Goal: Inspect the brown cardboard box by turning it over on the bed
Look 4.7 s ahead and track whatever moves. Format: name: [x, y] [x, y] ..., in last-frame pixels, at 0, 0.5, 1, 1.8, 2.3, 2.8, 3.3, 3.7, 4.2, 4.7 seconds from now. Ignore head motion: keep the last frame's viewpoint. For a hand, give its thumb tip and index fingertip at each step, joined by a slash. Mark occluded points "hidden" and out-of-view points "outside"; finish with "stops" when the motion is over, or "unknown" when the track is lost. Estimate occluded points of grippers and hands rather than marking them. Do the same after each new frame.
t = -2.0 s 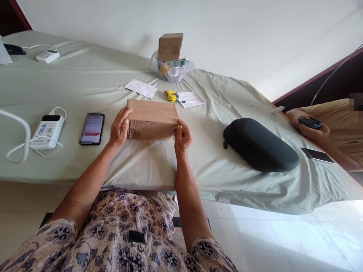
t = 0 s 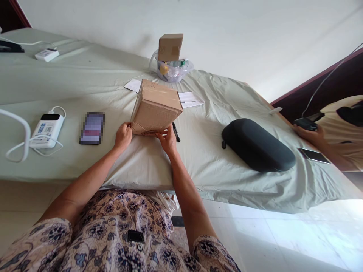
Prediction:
taped brown cardboard box with scribbles: [156, 109] [149, 109] [149, 109] [145, 108] [152, 110] [148, 117] [143, 118] [138, 116] stops
left hand: [129, 128]/[132, 125] [136, 131]/[129, 117] [135, 129]/[130, 121] [141, 131]/[140, 133] [126, 120]/[126, 127] [127, 121]/[123, 110] [128, 121]/[122, 118] [124, 118]/[109, 106] [148, 133]/[149, 122] [152, 124]/[149, 115]
right hand: [157, 133]/[163, 121] [172, 127]/[171, 124] [176, 132]/[177, 127] [171, 128]/[172, 120] [180, 127]/[179, 118] [167, 127]/[177, 115] [162, 126]/[169, 116] [170, 125]/[168, 119] [173, 133]/[170, 129] [174, 133]/[170, 131]

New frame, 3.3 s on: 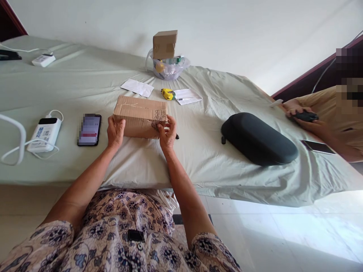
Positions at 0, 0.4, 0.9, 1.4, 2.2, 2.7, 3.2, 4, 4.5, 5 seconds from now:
black marker pen: [177, 136] [175, 131] [173, 125] [172, 126] [171, 131] [169, 131] [177, 130] [174, 124] [173, 126] [176, 125]
smartphone with lit screen: [89, 130] [89, 130] [89, 130] [89, 130] [89, 130] [89, 130] [89, 130] [89, 130] [95, 132] [101, 133]
left hand: [124, 121]/[119, 118] [120, 118]/[105, 107] [145, 132]/[145, 121] [149, 122]/[145, 114] [146, 121]/[144, 109] [145, 123]/[144, 110] [143, 123]/[144, 110] [95, 117]/[87, 109] unknown
right hand: [159, 124]/[166, 114] [167, 123]/[165, 117] [171, 131]/[168, 128] [173, 131]/[168, 129] [169, 132]/[169, 128] [164, 127]/[163, 129] [176, 129]/[171, 126] [168, 131]/[170, 126] [170, 127]/[171, 122] [168, 127]/[167, 122]

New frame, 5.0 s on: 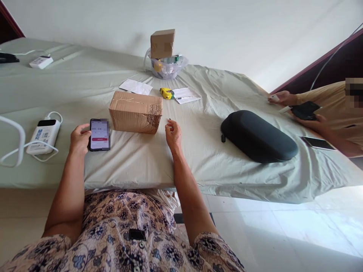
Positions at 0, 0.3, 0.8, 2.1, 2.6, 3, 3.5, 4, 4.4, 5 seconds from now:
taped brown cardboard box with scribbles: [136, 113] [136, 113] [136, 113] [136, 113] [136, 113] [136, 113] [136, 113] [134, 111] [143, 113] [144, 113]
smartphone with lit screen: [100, 134] [97, 134] [93, 127] [150, 133] [147, 132] [97, 128] [91, 133] stops
left hand: [91, 134]/[90, 125] [89, 133]/[85, 127] [83, 131]/[75, 127] [143, 131]/[139, 132] [139, 130]/[134, 131] [88, 126]/[81, 126] [82, 131]/[80, 128] [112, 108]/[103, 102] [127, 118]/[122, 112] [130, 121]/[122, 114]
right hand: [167, 126]/[166, 122] [162, 127]/[161, 124] [154, 129]/[156, 134] [152, 162]/[150, 160] [152, 160]/[146, 155] [150, 141]/[147, 137] [150, 139]/[148, 136] [157, 131]/[160, 124] [157, 133]/[162, 122] [161, 129]/[165, 122]

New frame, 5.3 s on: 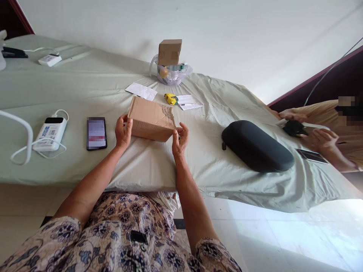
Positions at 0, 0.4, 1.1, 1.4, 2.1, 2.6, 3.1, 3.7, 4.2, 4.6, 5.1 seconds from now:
left hand: [131, 119]/[129, 116] [143, 125]/[129, 115] [137, 122]/[131, 112] [134, 128]/[130, 121] [146, 131]/[127, 117] [140, 125]/[126, 114] [134, 121]/[129, 116] [136, 122]/[129, 121] [131, 119]/[125, 113] [129, 119]/[127, 115] [134, 121]/[127, 121]
right hand: [175, 130]/[178, 124] [162, 130]/[172, 127] [172, 127]/[172, 127] [165, 135]/[167, 134] [154, 133]/[170, 126] [171, 129]/[170, 128] [175, 129]/[176, 130] [176, 128]/[174, 134] [169, 130]/[172, 123] [166, 131]/[167, 127] [173, 128]/[170, 134]

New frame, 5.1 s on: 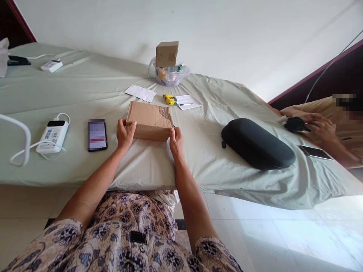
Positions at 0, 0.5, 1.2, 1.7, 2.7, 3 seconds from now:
taped brown cardboard box with scribbles: [150, 121] [153, 121] [147, 120] [149, 117] [154, 113] [153, 111]
left hand: [134, 122]/[127, 122] [146, 128]/[133, 117] [138, 124]/[125, 113] [135, 122]/[127, 117] [133, 128]/[137, 127] [138, 124]/[138, 125]
right hand: [172, 128]/[169, 134] [159, 128]/[172, 122] [167, 127]/[167, 127] [168, 130]/[172, 127] [161, 132]/[161, 128] [155, 139]/[156, 135]

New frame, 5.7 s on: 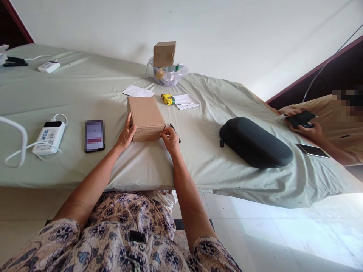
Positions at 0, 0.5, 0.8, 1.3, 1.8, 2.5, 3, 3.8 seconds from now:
left hand: [135, 125]/[130, 112] [142, 135]/[132, 114] [140, 134]/[125, 113] [142, 137]/[126, 112] [142, 137]/[128, 113] [142, 136]/[129, 112] [144, 135]/[128, 112] [133, 124]/[127, 112]
right hand: [160, 133]/[162, 132] [158, 139]/[160, 138] [153, 136]/[159, 136] [151, 136]/[157, 136] [160, 131]/[161, 135] [160, 132]/[162, 135] [151, 135]/[161, 131] [156, 134]/[156, 130]

